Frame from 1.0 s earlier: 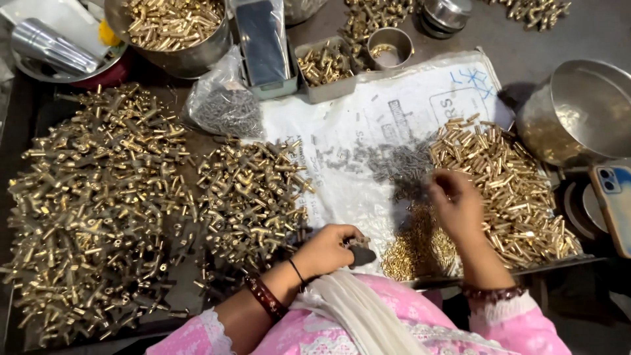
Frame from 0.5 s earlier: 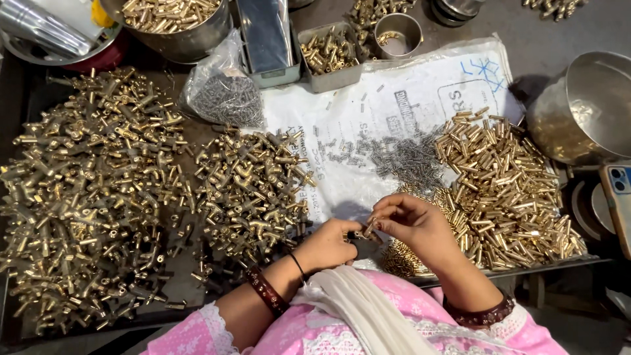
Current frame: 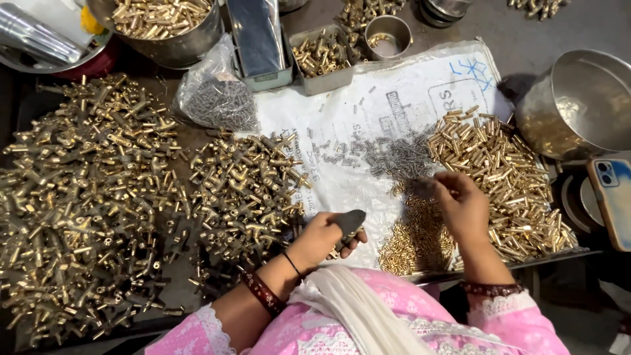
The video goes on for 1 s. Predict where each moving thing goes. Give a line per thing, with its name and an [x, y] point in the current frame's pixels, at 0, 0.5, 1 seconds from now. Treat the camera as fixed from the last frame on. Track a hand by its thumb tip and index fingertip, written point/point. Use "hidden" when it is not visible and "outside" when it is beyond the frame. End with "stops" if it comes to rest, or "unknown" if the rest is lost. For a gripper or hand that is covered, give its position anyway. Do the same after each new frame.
left hand: [355, 225]/[364, 239] [350, 208]/[363, 233] [342, 208]/[355, 221]
right hand: [428, 190]/[428, 177] [405, 204]/[407, 198] [361, 230]/[362, 219]

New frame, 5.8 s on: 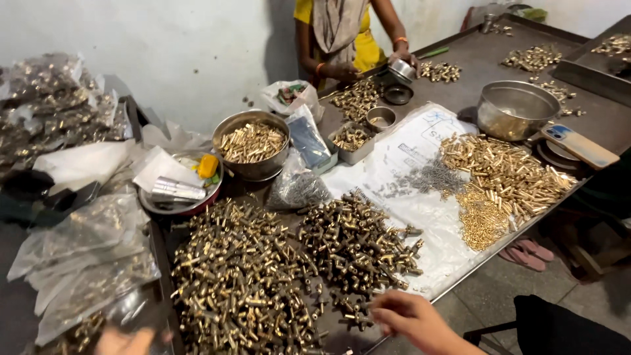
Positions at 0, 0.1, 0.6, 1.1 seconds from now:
dark grey electric screwdriver: hidden [203, 296] [412, 256] [503, 222]
right hand: [379, 316]/[371, 310] [350, 321]/[335, 298] [405, 277]/[376, 244] [517, 233]/[494, 208]

